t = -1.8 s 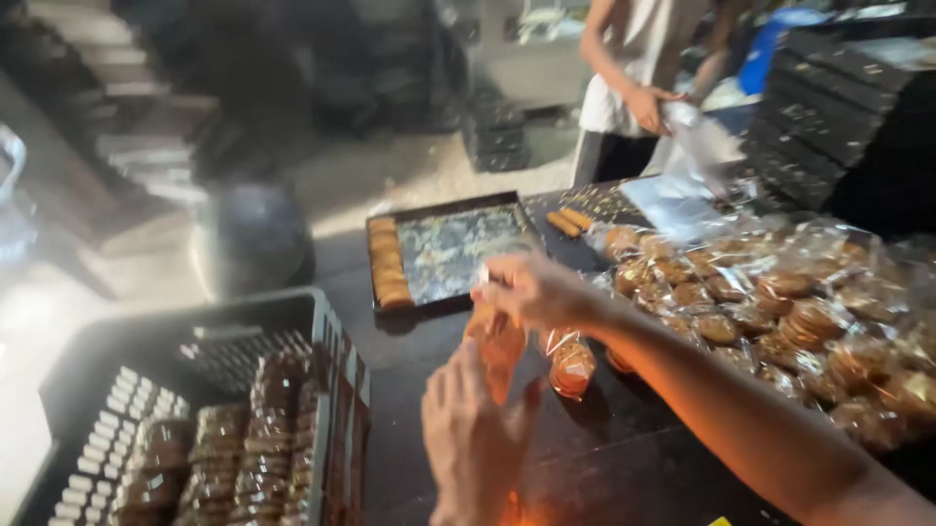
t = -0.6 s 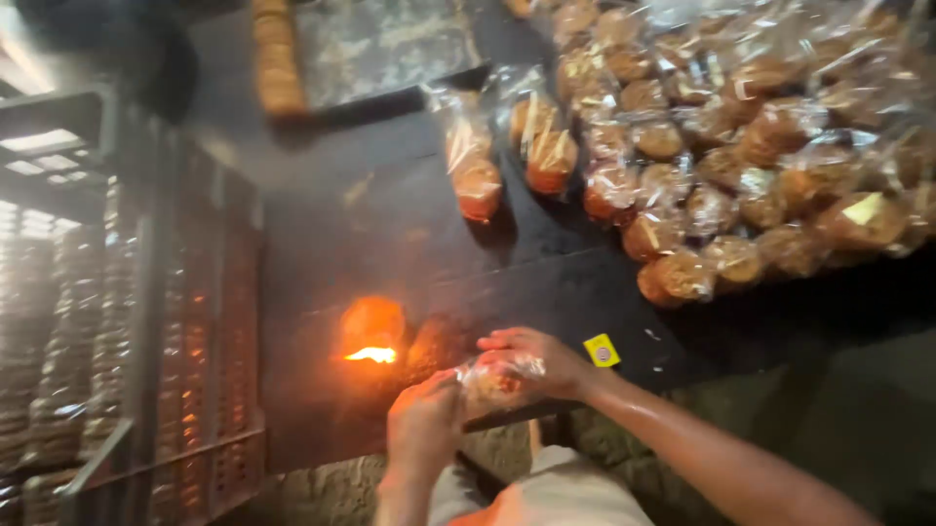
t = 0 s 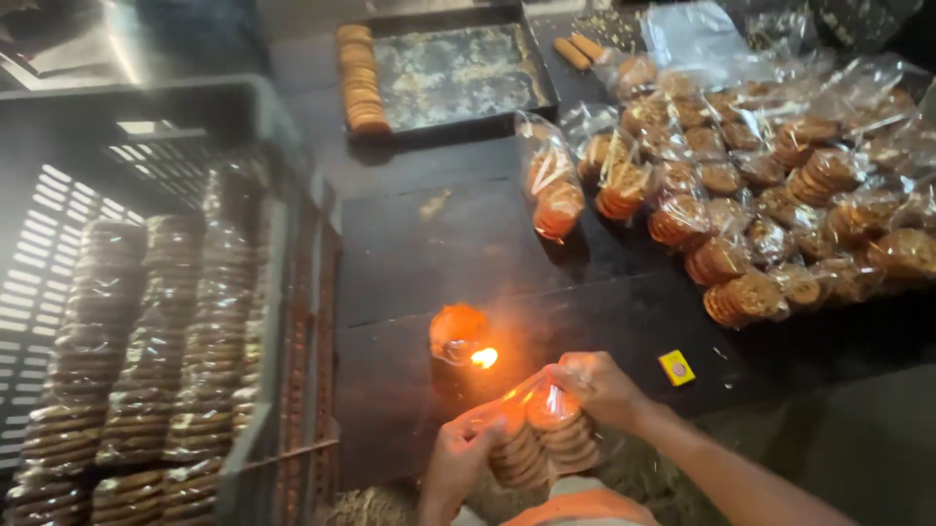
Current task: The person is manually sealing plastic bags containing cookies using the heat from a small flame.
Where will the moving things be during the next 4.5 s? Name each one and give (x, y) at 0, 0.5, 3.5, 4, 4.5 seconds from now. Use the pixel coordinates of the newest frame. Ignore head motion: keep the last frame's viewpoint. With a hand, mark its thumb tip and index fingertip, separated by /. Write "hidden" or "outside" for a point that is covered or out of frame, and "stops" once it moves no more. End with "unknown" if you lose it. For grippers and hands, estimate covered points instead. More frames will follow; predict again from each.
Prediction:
clear plastic bag of cookies: (538, 431) (503, 400) hidden hidden (507, 379)
left hand: (497, 418)/(501, 408) (450, 364)/(452, 373) unknown
right hand: (551, 370)/(555, 384) (524, 340)/(534, 360) unknown

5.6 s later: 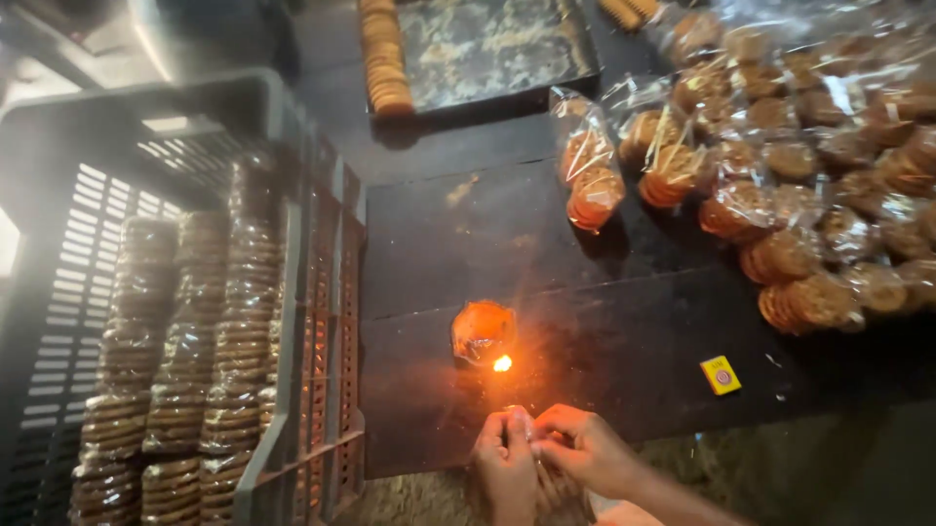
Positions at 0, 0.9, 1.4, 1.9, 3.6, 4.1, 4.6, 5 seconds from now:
clear plastic bag of cookies: (544, 475) hidden hidden (563, 476) (217, 165) hidden hidden hidden
clear plastic bag of cookies: (588, 172) (588, 172) (588, 172) (588, 172) (588, 172) (588, 172) (592, 160) (559, 177)

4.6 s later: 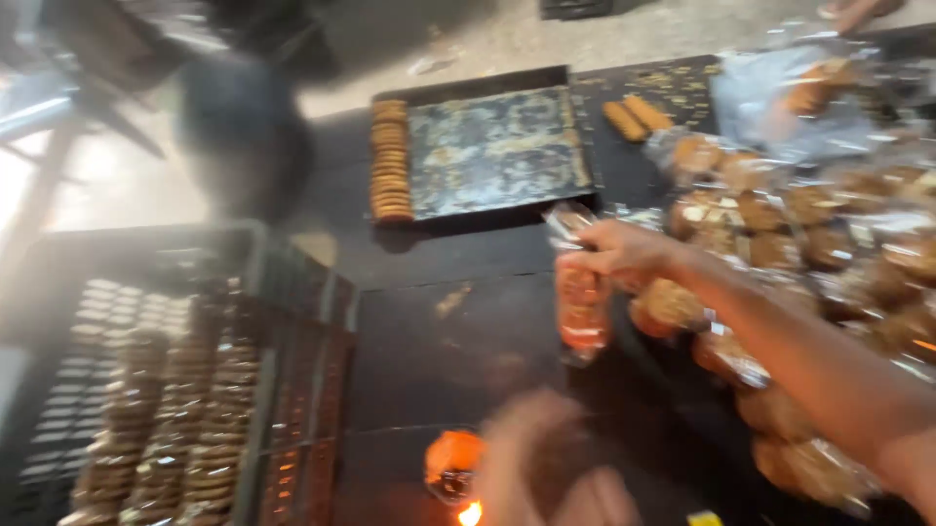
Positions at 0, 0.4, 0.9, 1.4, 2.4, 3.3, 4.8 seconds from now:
clear plastic bag of cookies: (581, 292) (509, 393) outside outside outside outside hidden
right hand: (565, 261)/(575, 269) (544, 357)/(532, 288) outside outside outside outside unknown

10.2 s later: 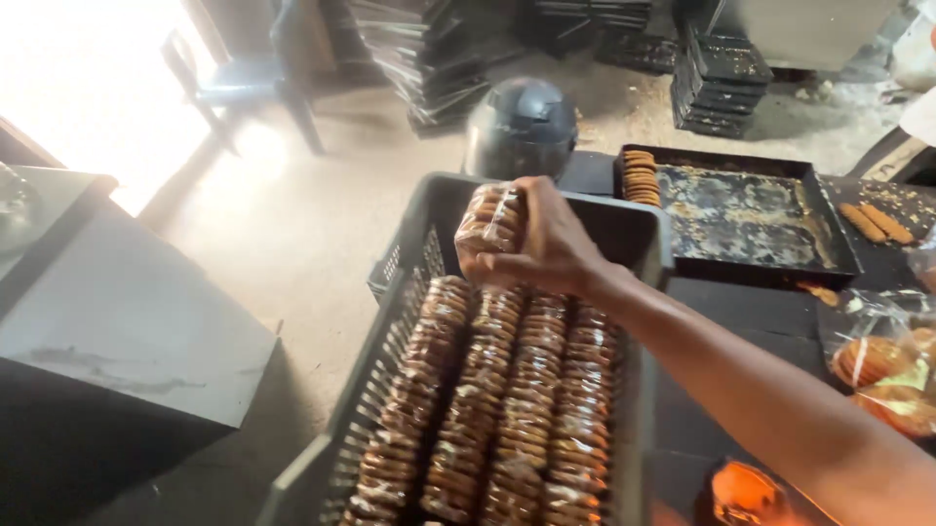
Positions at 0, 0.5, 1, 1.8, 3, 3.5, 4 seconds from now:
clear plastic bag of cookies: (491, 229) (535, 261) hidden hidden hidden hidden hidden
clear plastic bag of cookies: (885, 380) (885, 380) (857, 391) outside outside outside outside
right hand: (490, 259)/(515, 185) (540, 273)/(533, 247) (882, 325)/(887, 307) outside/(926, 299) outside outside outside

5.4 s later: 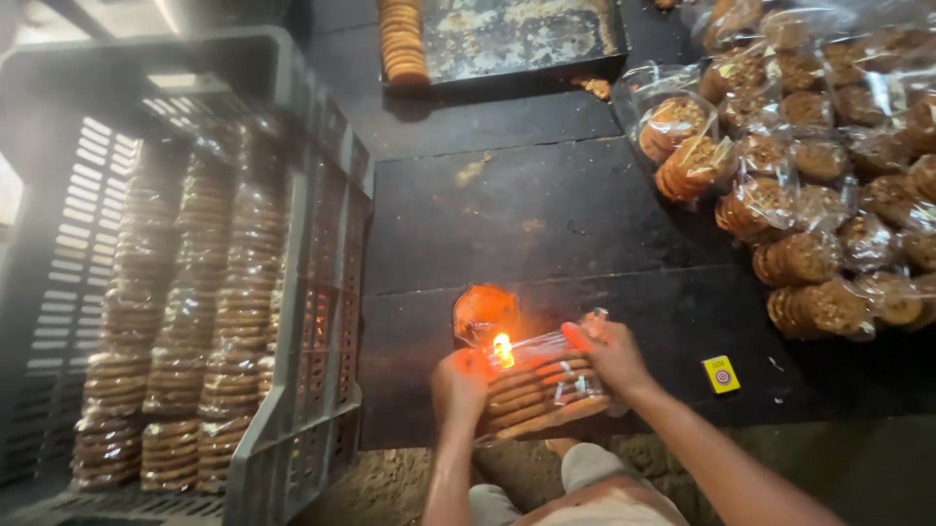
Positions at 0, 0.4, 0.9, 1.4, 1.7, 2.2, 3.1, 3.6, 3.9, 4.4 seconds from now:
clear plastic bag of cookies: (541, 387) (522, 428) (531, 386) (517, 419) (476, 434) (421, 447) (501, 374) (477, 451) (461, 448) (529, 461)
left hand: (474, 353)/(472, 366) (477, 392)/(467, 385) (576, 439)/(539, 367) (502, 444)/(395, 388) (521, 486)/(484, 400) (435, 495)/(426, 392) (492, 389)/(482, 354) (467, 407)/(490, 387) (494, 419)/(492, 411) (471, 399)/(475, 405)
right hand: (568, 325)/(565, 344) (575, 403)/(579, 398) (560, 354)/(573, 356) (553, 368)/(577, 368) (463, 383)/(487, 383) (501, 342)/(434, 353) (537, 334)/(541, 335) (482, 431)/(488, 413) (483, 450)/(473, 424) (550, 417)/(529, 411)

